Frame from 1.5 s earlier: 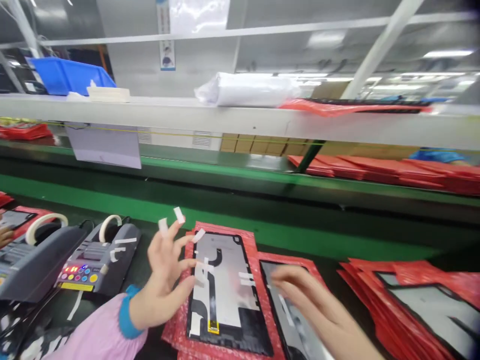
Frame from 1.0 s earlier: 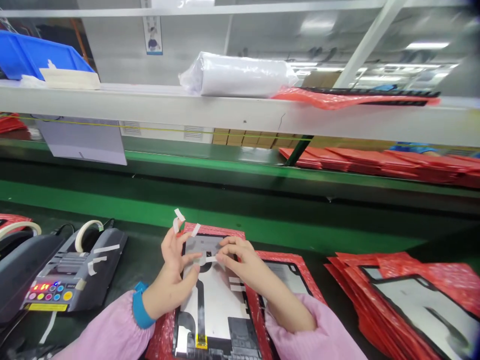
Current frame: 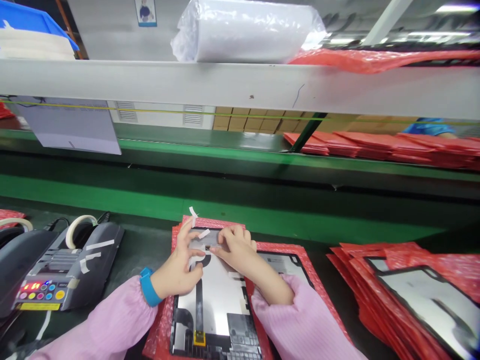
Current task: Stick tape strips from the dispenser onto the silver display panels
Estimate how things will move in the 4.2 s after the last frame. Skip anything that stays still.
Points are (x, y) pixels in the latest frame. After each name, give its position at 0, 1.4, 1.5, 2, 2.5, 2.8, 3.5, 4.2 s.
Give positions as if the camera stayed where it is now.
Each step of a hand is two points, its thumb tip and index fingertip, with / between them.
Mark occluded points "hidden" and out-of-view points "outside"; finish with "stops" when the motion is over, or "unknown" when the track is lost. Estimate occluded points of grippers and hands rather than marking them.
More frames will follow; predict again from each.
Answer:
silver display panel: (289, 280) (289, 280) (289, 280) (289, 280) (289, 280) (324, 326) (207, 279) (210, 274)
red bubble wrap sheet: (285, 249) (285, 249) (285, 249) (285, 249) (285, 249) outside (220, 349) (211, 335)
white tape strip: (208, 252) hidden hidden hidden hidden (241, 263) hidden hidden
white tape strip: (204, 234) (282, 277) (282, 278) (288, 279) (290, 279) (290, 279) (203, 240) (209, 237)
white tape strip: (193, 212) (296, 249) (294, 249) (290, 252) (249, 205) (196, 205) (70, 239) (117, 250)
white tape strip: (193, 222) hidden hidden hidden (249, 195) (179, 199) outside (36, 274)
left hand: (201, 266)/(192, 221) (285, 294)/(314, 260) (284, 294)/(313, 260) (286, 300)/(309, 262) (255, 251)/(247, 202) (201, 257)/(181, 203) (51, 334)/outside outside/(47, 278)
right hand: (216, 247)/(221, 246) (292, 274)/(293, 284) (291, 274)/(293, 284) (312, 274)/(314, 277) (331, 288)/(329, 295) (328, 290)/(329, 270) (225, 248)/(230, 221) (230, 245)/(234, 219)

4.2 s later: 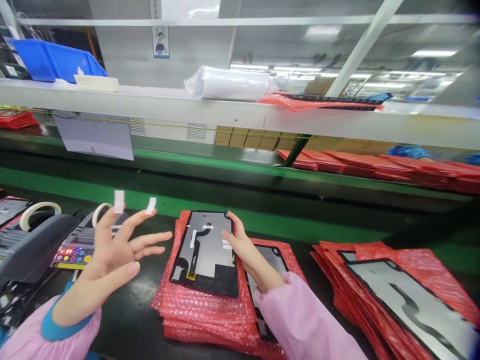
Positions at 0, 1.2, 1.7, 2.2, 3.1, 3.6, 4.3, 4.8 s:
silver display panel: (269, 270) (269, 270) (269, 270) (269, 270) (285, 290) (291, 256) (206, 227) (209, 255)
red bubble wrap sheet: (206, 303) (204, 315) (204, 315) (204, 315) (204, 315) (204, 315) hidden hidden
red bubble wrap sheet: hidden (289, 342) (289, 342) (289, 342) (289, 354) (326, 210) (206, 285) (241, 302)
white tape strip: (151, 205) (266, 261) (265, 264) (270, 262) (268, 263) (268, 218) (203, 192) (209, 230)
white tape strip: (119, 201) hidden hidden hidden (238, 184) (175, 167) (77, 168) (238, 264)
left hand: (138, 252)/(122, 205) (254, 258)/(286, 246) (253, 263)/(278, 255) (260, 267)/(283, 247) (232, 230)/(235, 188) (185, 223)/(174, 173) (122, 242)/(98, 176) (220, 319)/(232, 272)
right hand: (224, 228)/(229, 212) (273, 260)/(273, 268) (270, 262)/(271, 268) (304, 267)/(304, 272) (294, 268)/(300, 260) (301, 222)/(294, 204) (224, 207)/(220, 212) (234, 235)/(234, 225)

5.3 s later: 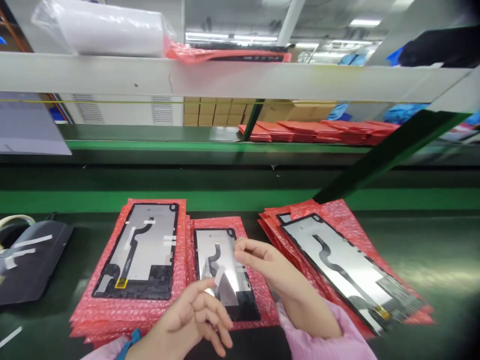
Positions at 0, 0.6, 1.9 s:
white tape strip: (219, 275) (227, 247) (220, 252)
left hand: (207, 315)/(216, 286) (232, 316)/(243, 284) (234, 281)/(231, 261)
right hand: (232, 255)/(237, 263) (231, 245)/(232, 254) (250, 250)/(253, 256)

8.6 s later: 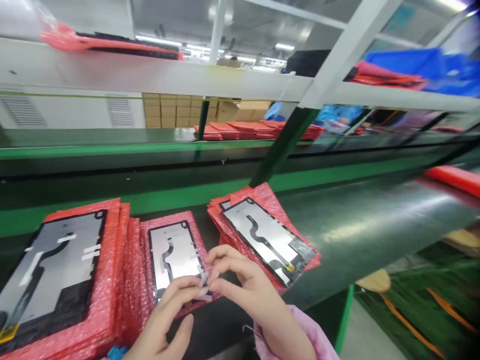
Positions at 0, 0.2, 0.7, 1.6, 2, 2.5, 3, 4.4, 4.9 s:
silver display panel: (176, 260) (176, 260) (176, 260) (176, 260) (176, 260) (176, 260) (176, 260) (182, 271) (64, 234)
red bubble wrap sheet: (171, 219) (171, 219) (171, 219) (171, 219) (171, 219) (171, 219) (171, 219) (178, 221) (79, 139)
white tape strip: (204, 291) (278, 229) (264, 239) (255, 235) hidden hidden hidden hidden hidden
white tape strip: (203, 279) (212, 251) (248, 228) (227, 245) (217, 254) (177, 247) (172, 247) (172, 246) (49, 183)
white tape strip: (133, 263) (171, 249) (231, 227) (211, 238) (201, 243) hidden hidden (197, 325) hidden
left hand: (188, 313)/(205, 291) (210, 298)/(228, 270) (257, 262)/(267, 248) (252, 257)/(261, 247) (207, 276)/(197, 255) (176, 298)/(184, 284) (168, 265)/(170, 245) (186, 353)/(190, 341) unknown
right hand: (211, 282)/(210, 284) (272, 235)/(272, 245) (261, 236)/(264, 242) (249, 215)/(252, 212) (226, 255)/(223, 258) (181, 243)/(184, 251) (176, 242)/(178, 248) (184, 248)/(196, 232) (97, 192)/(119, 146)

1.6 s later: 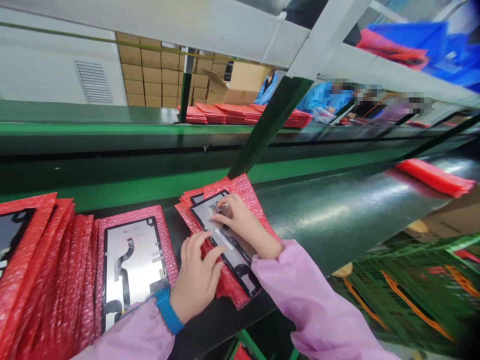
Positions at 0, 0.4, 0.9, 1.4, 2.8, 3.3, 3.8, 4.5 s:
silver display panel: (135, 270) (135, 270) (135, 270) (135, 270) (145, 275) outside outside outside
red bubble wrap sheet: (131, 214) (131, 214) (131, 214) (131, 214) (138, 220) outside (7, 281) (7, 281)
white tape strip: (184, 252) (169, 265) (135, 251) (128, 251) (128, 250) outside outside outside
white tape strip: (166, 244) (151, 252) hidden hidden outside hidden hidden hidden
left hand: (212, 264)/(222, 253) (155, 292)/(140, 270) (118, 319)/(123, 307) (119, 274)/(120, 252) outside unknown
right hand: (216, 214)/(220, 209) (177, 268)/(177, 268) (138, 247)/(142, 255) (135, 243)/(138, 250) (139, 253)/(160, 232) outside outside (231, 212)/(238, 219)

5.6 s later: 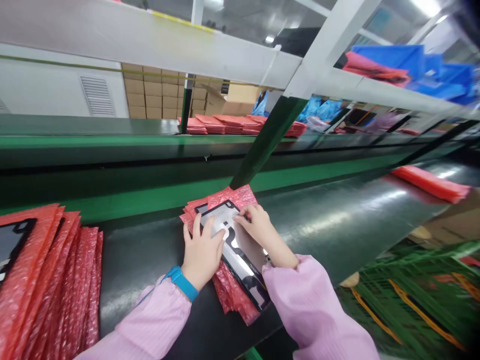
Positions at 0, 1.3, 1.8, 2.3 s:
silver display panel: (239, 250) (190, 303) (4, 324) outside
red bubble wrap sheet: (244, 197) (257, 219) outside outside
white tape strip: (227, 226) (164, 272) outside outside
left hand: (220, 242)/(225, 235) (110, 324)/(128, 305) unknown
right hand: (237, 218)/(241, 218) (273, 177)/(261, 183) outside outside/(3, 242)

